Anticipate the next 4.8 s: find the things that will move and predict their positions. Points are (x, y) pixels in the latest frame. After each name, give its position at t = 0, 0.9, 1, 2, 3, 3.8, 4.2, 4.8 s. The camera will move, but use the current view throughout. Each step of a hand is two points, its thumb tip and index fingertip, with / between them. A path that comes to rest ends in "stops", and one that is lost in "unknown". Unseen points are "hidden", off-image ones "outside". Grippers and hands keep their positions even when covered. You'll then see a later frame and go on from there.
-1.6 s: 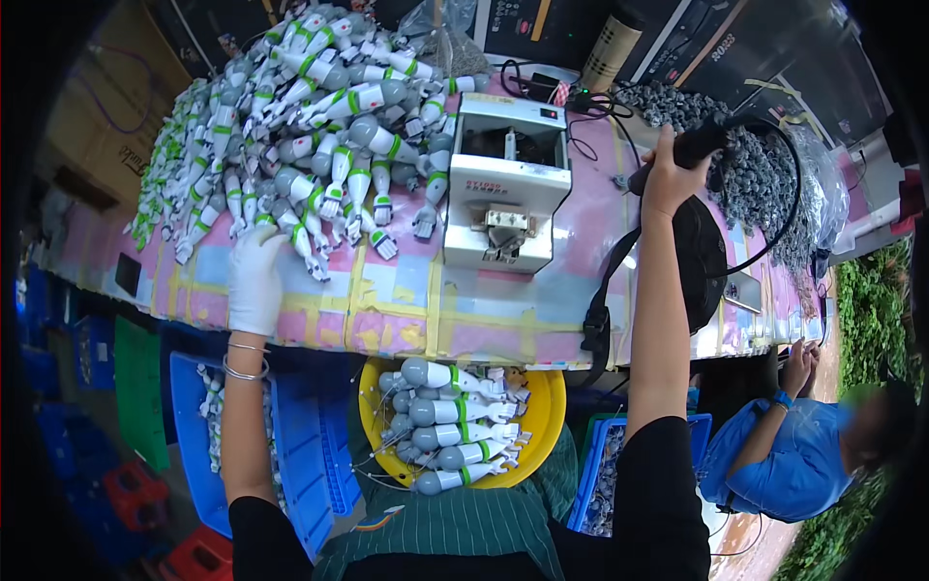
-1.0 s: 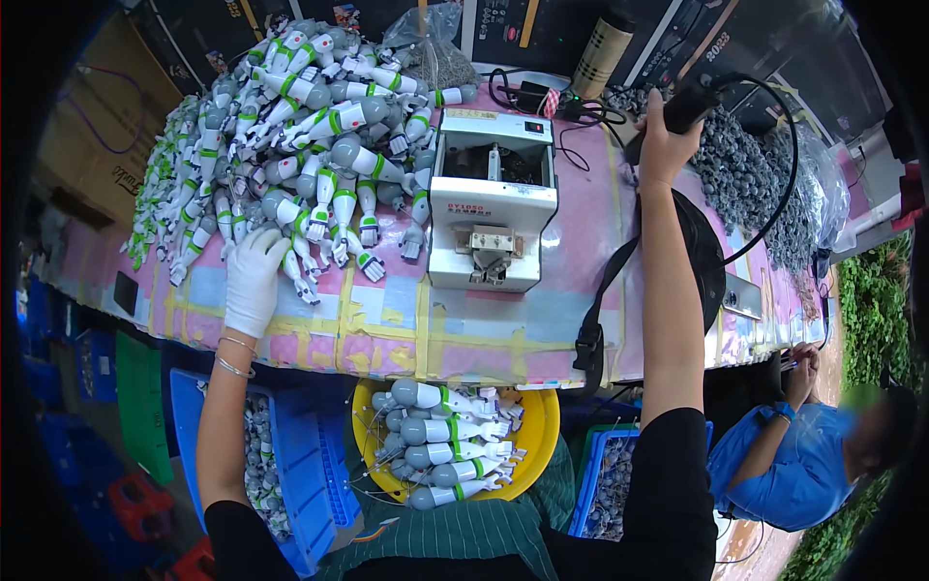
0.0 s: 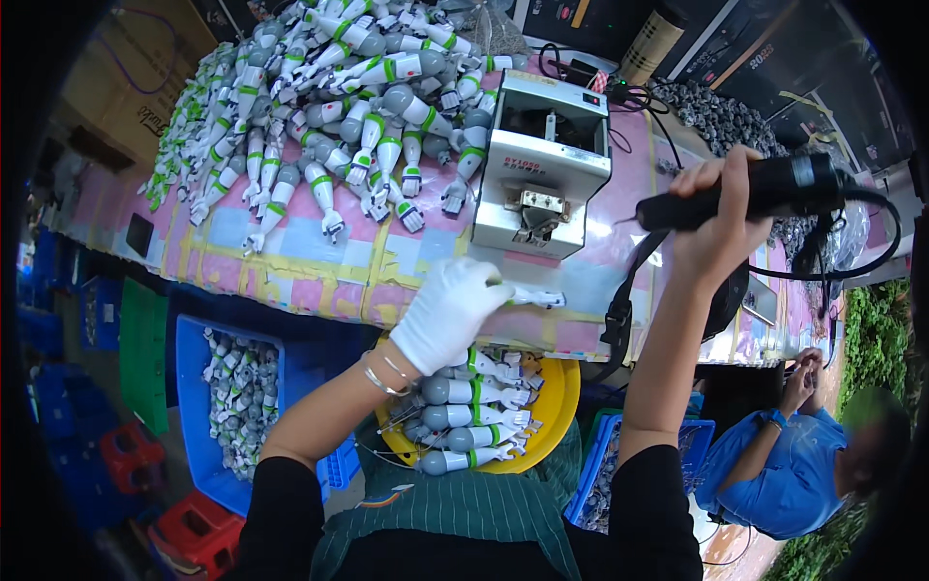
black electric screwdriver: (740, 193) (633, 162) (632, 160) (647, 262) (601, 271) (594, 269) (670, 233) (636, 161)
white, grey and green toy arm: (508, 293) (497, 312) (497, 312) (497, 312) (504, 306) (502, 303) (483, 418) hidden
left hand: (492, 309)/(505, 292) (502, 188)/(505, 165) (493, 213)/(495, 196) (499, 272)/(508, 258) (500, 323)/(508, 291) (501, 317)/(507, 289) (482, 431)/(487, 406) (320, 183)/(328, 172)
right hand: (728, 151)/(732, 144) (576, 141)/(592, 137) (570, 139)/(588, 133) (598, 239)/(610, 221) (544, 258)/(566, 237) (542, 250)/(561, 238) (639, 200)/(648, 174) (585, 133)/(595, 132)

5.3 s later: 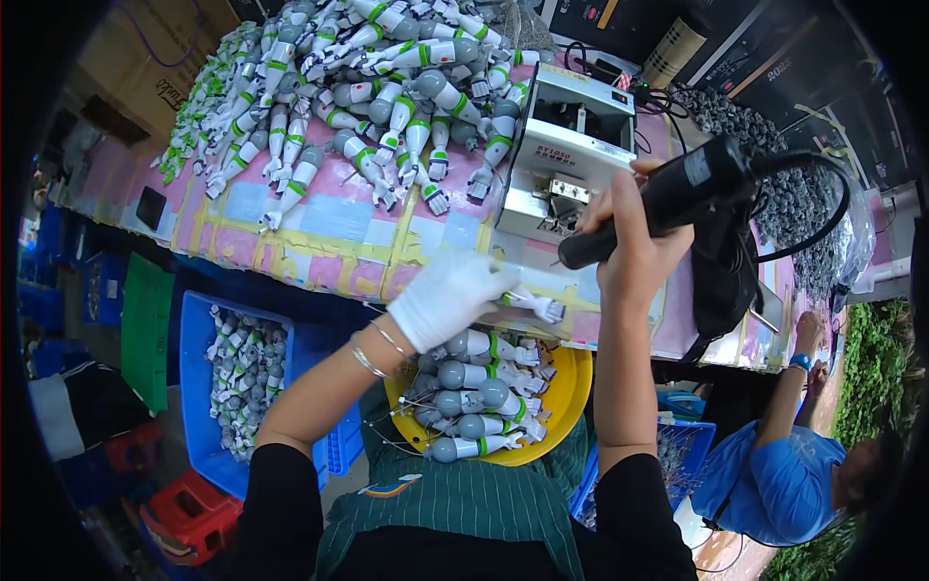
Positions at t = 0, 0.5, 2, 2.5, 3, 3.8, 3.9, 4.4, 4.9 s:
black electric screwdriver: (660, 200) (635, 237) (685, 251) (678, 226) (686, 166) (657, 231) (656, 235) (619, 251) (617, 258)
white, grey and green toy arm: (511, 295) (526, 289) (537, 352) hidden hidden hidden hidden hidden hidden
white, grey and green toy arm: (296, 186) (296, 186) (296, 186) (296, 186) (300, 198) (521, 291) stops
left hand: (491, 304)/(498, 283) (515, 304)/(524, 276) (530, 361)/(532, 344) (453, 387)/(464, 354) (311, 188)/(325, 181) (514, 308)/(524, 277) (514, 306)/(522, 276) stops
right hand: (615, 175)/(630, 166) (581, 219)/(600, 204) (650, 219)/(664, 198) (649, 199)/(659, 178) (642, 132)/(653, 127) (613, 206)/(628, 194) (607, 210)/(622, 197) (564, 234)/(585, 222) (571, 240)/(588, 228)

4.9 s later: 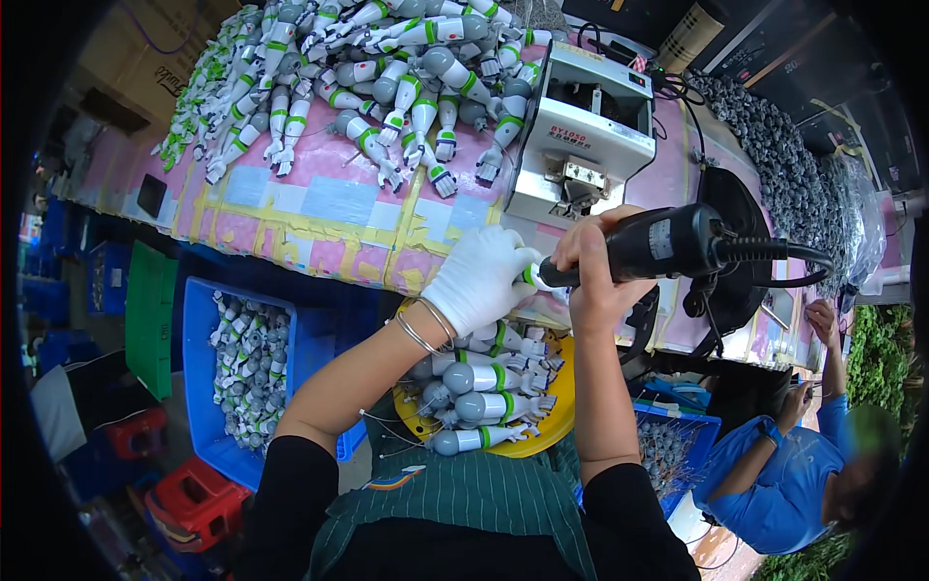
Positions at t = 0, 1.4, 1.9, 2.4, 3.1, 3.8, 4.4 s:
black electric screwdriver: (633, 247) (668, 136) (679, 191) (658, 221) (641, 234) (640, 230) (694, 248)
white, grey and green toy arm: (369, 142) (364, 146) (527, 282) (539, 275) (539, 274) (538, 270) (491, 391)
left hand: (526, 287)/(533, 266) (357, 147)/(369, 128) (503, 289)/(524, 268) (527, 292)/(536, 262) (538, 288)/(530, 267) (535, 282)/(530, 262) (477, 416)/(486, 381)
right hand: (585, 226)/(604, 214) (624, 104)/(636, 109) (629, 164)/(645, 155) (606, 199)/(627, 186) (586, 215)/(603, 210) (602, 206)/(617, 202) (668, 216)/(679, 199)

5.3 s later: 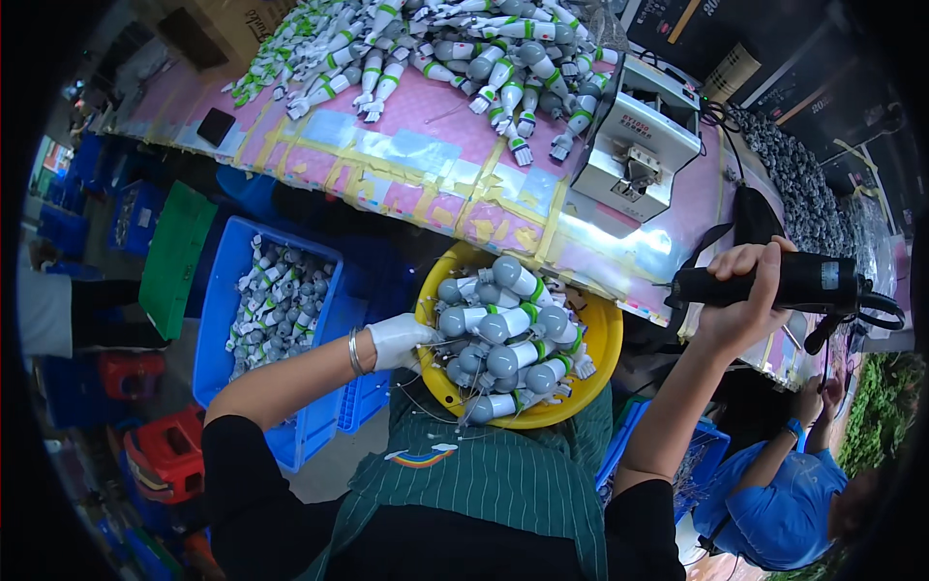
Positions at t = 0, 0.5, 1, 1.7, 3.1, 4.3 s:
black electric screwdriver: (766, 283) (754, 267) (716, 213) (729, 225) (761, 260) (739, 135)
yellow plastic basin: (518, 334) (414, 329) (213, 326) (164, 278) (532, 333) (539, 326)
white, grey and green toy arm: (514, 135) (514, 135) (514, 135) (514, 135) (514, 135) (529, 169)
bunch of white, grey and green toy arms: (508, 338) (409, 342) (218, 332) (273, 313) (273, 313) hidden
left hand: (448, 339)/(458, 326) (354, 384)/(363, 366) (222, 387)/(212, 377) (170, 349)/(150, 340) (454, 319)/(446, 302) (530, 188)/(546, 175)
right hand: (769, 247)/(772, 230) (758, 235)/(754, 214) (714, 173)/(711, 166) (735, 191)/(735, 181) (764, 229)/(768, 214) (703, 105)/(711, 103)

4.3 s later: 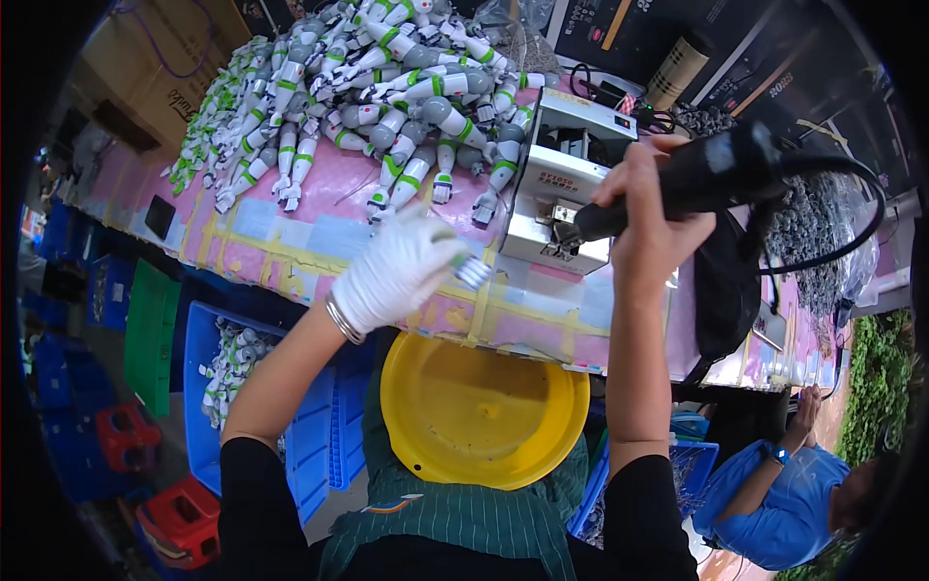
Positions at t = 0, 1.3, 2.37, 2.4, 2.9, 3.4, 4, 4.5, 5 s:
black electric screwdriver: (682, 180) (638, 259) (624, 279) (623, 278) (622, 280) (670, 257) (641, 166) (651, 243) (616, 264)
white, grey and green toy arm: (443, 253) (527, 308) (526, 306) (526, 306) (523, 339) (520, 371) (466, 415) stops
white, grey and green toy arm: (411, 177) (411, 177) (411, 177) (411, 177) (411, 177) (411, 177) (420, 217) (518, 318) (521, 316)
left hand: (451, 268)/(465, 252) (520, 324)/(524, 298) (528, 323)/(525, 300) (528, 323)/(525, 299) unknown
right hand: (633, 150)/(645, 142) (585, 241)/(606, 222) (571, 262)/(594, 243) (572, 263)/(594, 243) (573, 257)/(589, 251) (623, 228)/(641, 208) (594, 147)/(612, 142) (603, 220)/(621, 205) (564, 249)/(585, 233)

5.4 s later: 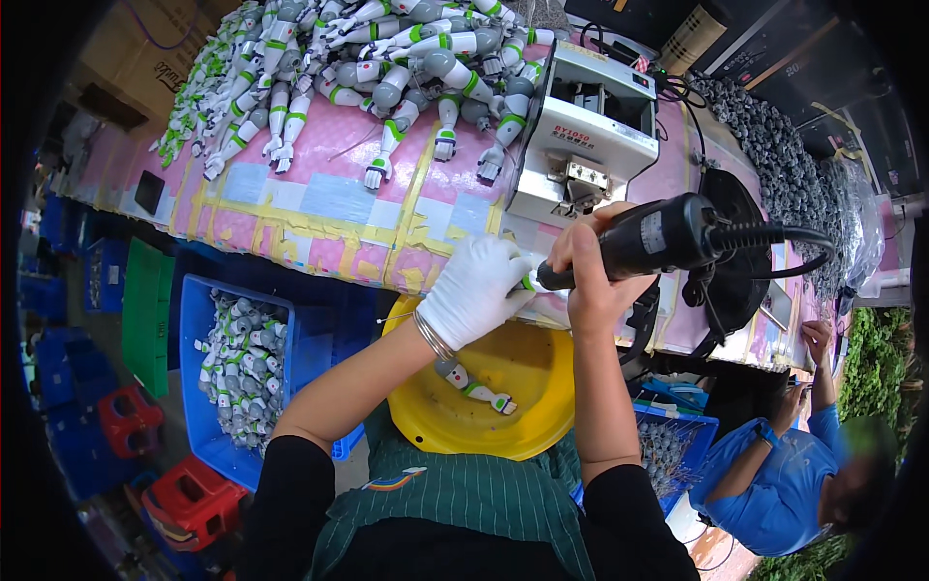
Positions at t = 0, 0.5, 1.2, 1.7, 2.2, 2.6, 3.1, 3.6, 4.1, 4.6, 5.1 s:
black electric screwdriver: (633, 244) (632, 232) (709, 143) (707, 144) (670, 159) (675, 130) (654, 199) (642, 223) (641, 234) (652, 222) (686, 143)
white, grey and green toy arm: (530, 279) (528, 276) (517, 334) stops
white, grey and green toy arm: (509, 126) (509, 126) (504, 127) (449, 198) (504, 260) (545, 279) (540, 274) (539, 270) (539, 269) (534, 304) (494, 367)
white, grey and green toy arm: (393, 132) (393, 132) (393, 132) (387, 117) (384, 168) (384, 168) (384, 168) (384, 168) (384, 168) (384, 168) (391, 173)
left hand: (525, 296)/(525, 270) (529, 290)/(519, 273) (506, 105)/(522, 93) (444, 170)/(454, 167) (478, 268)/(495, 246) (533, 292)/(539, 263) (523, 288)/(534, 258) (528, 284)/(533, 261) (531, 285)/(532, 264) (525, 312)/(521, 289) (377, 161)/(396, 145)
right hand: (575, 225)/(597, 209) (585, 207)/(601, 204) (668, 104)/(678, 94) (666, 103)/(677, 97) (624, 126)/(638, 121) (621, 106)/(641, 105) (603, 176)/(623, 164) (586, 208)/(605, 199) (586, 212)/(604, 204) (610, 196)/(625, 186) (642, 103)/(655, 105)

